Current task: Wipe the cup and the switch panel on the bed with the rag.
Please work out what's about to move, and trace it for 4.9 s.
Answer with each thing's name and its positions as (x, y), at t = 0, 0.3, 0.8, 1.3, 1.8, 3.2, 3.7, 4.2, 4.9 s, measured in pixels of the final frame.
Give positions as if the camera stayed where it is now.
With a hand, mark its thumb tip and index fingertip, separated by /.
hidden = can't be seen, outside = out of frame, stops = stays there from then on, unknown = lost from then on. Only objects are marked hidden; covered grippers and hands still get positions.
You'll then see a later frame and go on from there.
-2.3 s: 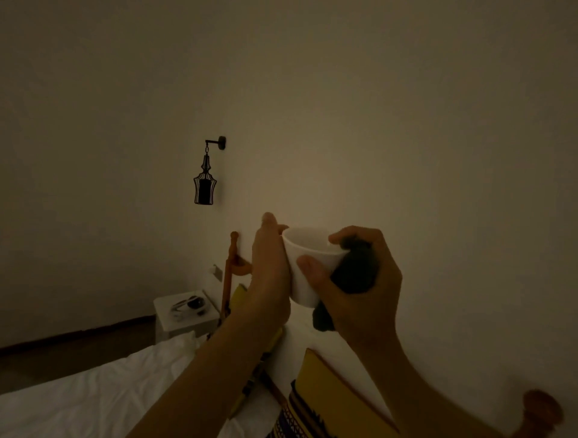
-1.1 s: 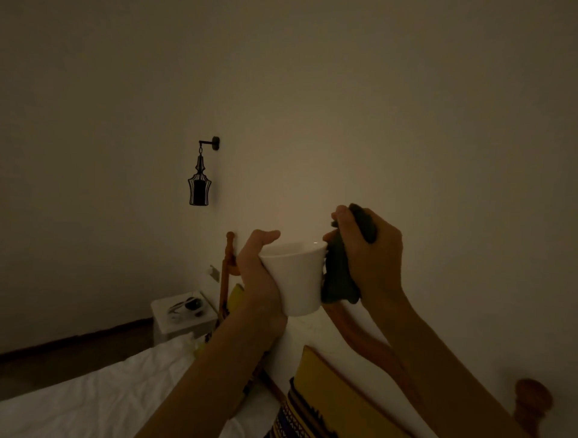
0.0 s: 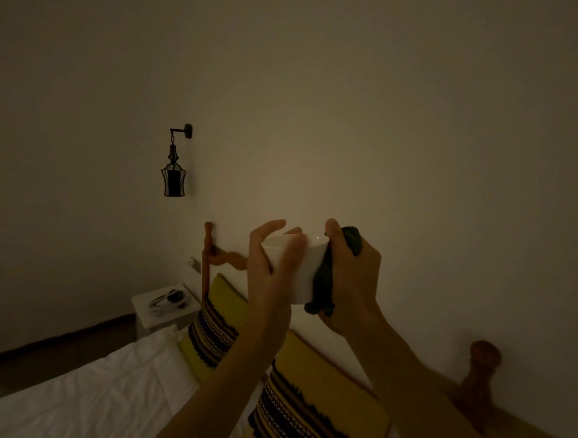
white ceramic cup: (298, 268) (302, 267) (289, 228) (287, 234) (286, 258) outside outside stops
green rag: (329, 271) (342, 272) (312, 290) (300, 301) (307, 331) outside outside outside (253, 435)
left hand: (304, 236)/(287, 220) (336, 246)/(304, 237) (277, 203)/(292, 209) (284, 213)/(274, 221) (294, 244)/(269, 243) outside outside outside (224, 409)/(241, 417)
right hand: (328, 221)/(324, 248) (339, 219)/(335, 252) (324, 266)/(328, 253) (311, 252)/(324, 252) (307, 281)/(320, 267) outside outside outside (245, 422)/(253, 399)

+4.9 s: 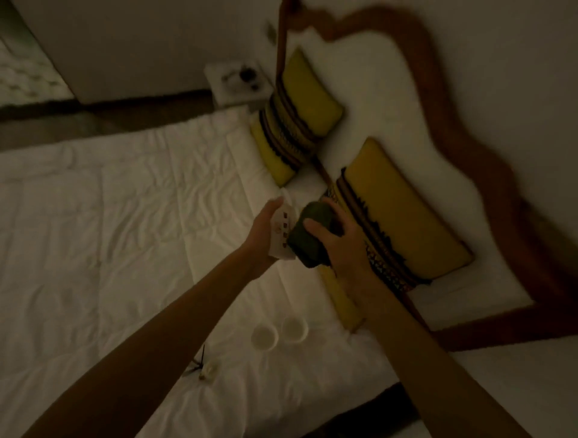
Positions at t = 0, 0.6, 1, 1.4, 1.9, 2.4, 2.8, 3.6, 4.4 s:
green rag: (312, 235) outside hidden hidden hidden hidden hidden hidden hidden
white no-smoking sign panel: (284, 231) outside hidden hidden hidden hidden hidden hidden hidden
left hand: (283, 202)/(301, 214) outside unknown
right hand: (305, 221)/(318, 202) outside unknown

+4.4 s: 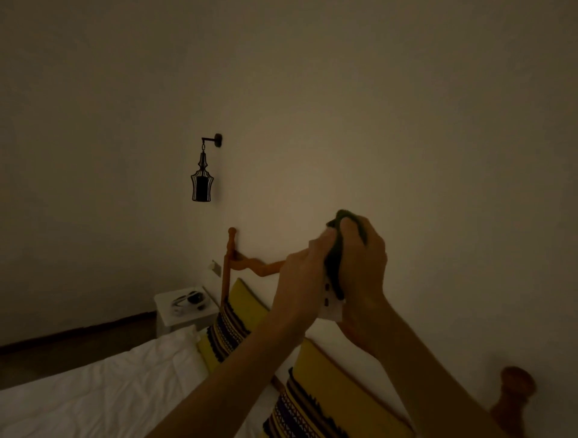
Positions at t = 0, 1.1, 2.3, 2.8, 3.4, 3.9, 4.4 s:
green rag: (340, 248) (337, 299) (334, 302) (316, 293) (283, 353) outside outside
white no-smoking sign panel: (330, 291) (317, 256) (305, 274) (289, 290) (244, 374) outside outside
left hand: (328, 227)/(349, 257) (312, 251)/(313, 237) (310, 277)/(305, 267) (299, 288)/(297, 277) (250, 367)/(248, 357) outside outside
right hand: (344, 221)/(334, 219) (346, 274)/(345, 261) (338, 279)/(339, 266) (316, 272)/(317, 257) (285, 327)/(280, 332) outside outside

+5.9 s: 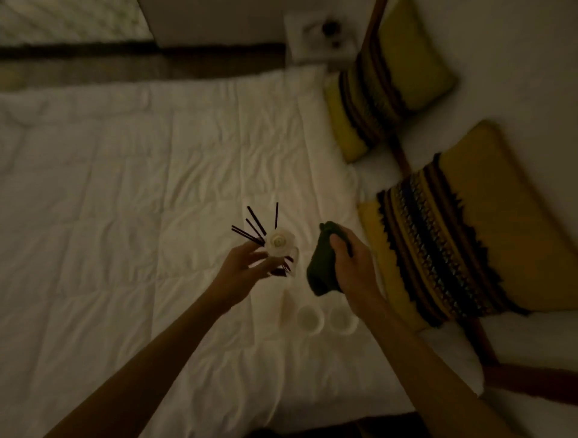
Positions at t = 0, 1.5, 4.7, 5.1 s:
aroma bottle with reeds and flower: (276, 260) hidden outside (345, 143)

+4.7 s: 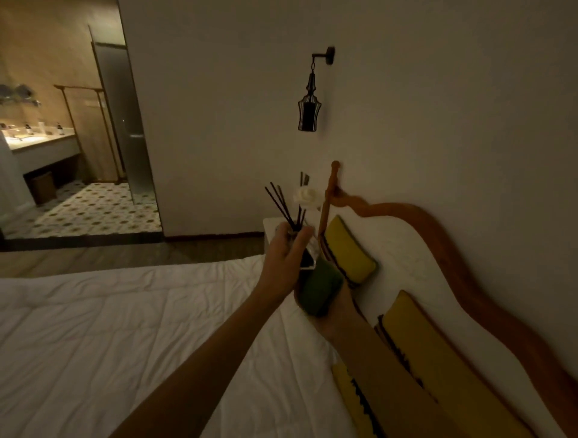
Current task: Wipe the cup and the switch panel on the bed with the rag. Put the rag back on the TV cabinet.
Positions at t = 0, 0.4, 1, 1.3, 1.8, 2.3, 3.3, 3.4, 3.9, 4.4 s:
aroma bottle with reeds and flower: (303, 248) (287, 324) outside outside outside stops
left hand: (309, 228)/(310, 231) (287, 296)/(291, 303) outside outside outside outside unknown

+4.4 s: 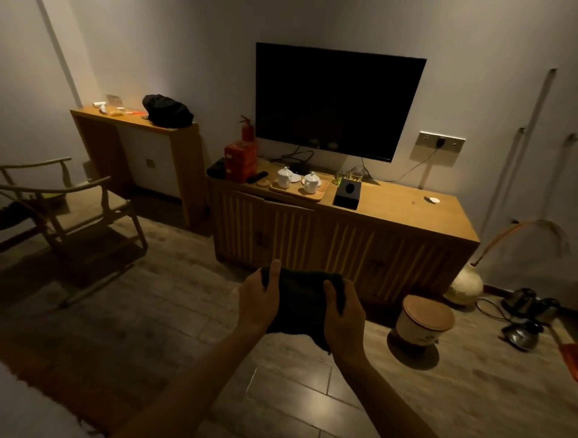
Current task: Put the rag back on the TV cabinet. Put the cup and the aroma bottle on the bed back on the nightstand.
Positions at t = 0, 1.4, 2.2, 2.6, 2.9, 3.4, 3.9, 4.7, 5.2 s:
green rag: (301, 303) (322, 170) (392, 205) (391, 210) (394, 210) (394, 210) (394, 210) hidden hidden
left hand: (276, 261)/(280, 285) (318, 165)/(319, 168) (384, 202)/(381, 202) (380, 206)/(379, 204) (398, 197)/(401, 193) (426, 192)/(436, 187) (452, 246)/(479, 247) outside unknown
right hand: (326, 285)/(324, 280) (335, 170)/(333, 171) (403, 207)/(405, 210) (403, 213)/(405, 215) (422, 207)/(432, 208) (442, 208)/(467, 208) (448, 271)/(479, 289) outside unknown

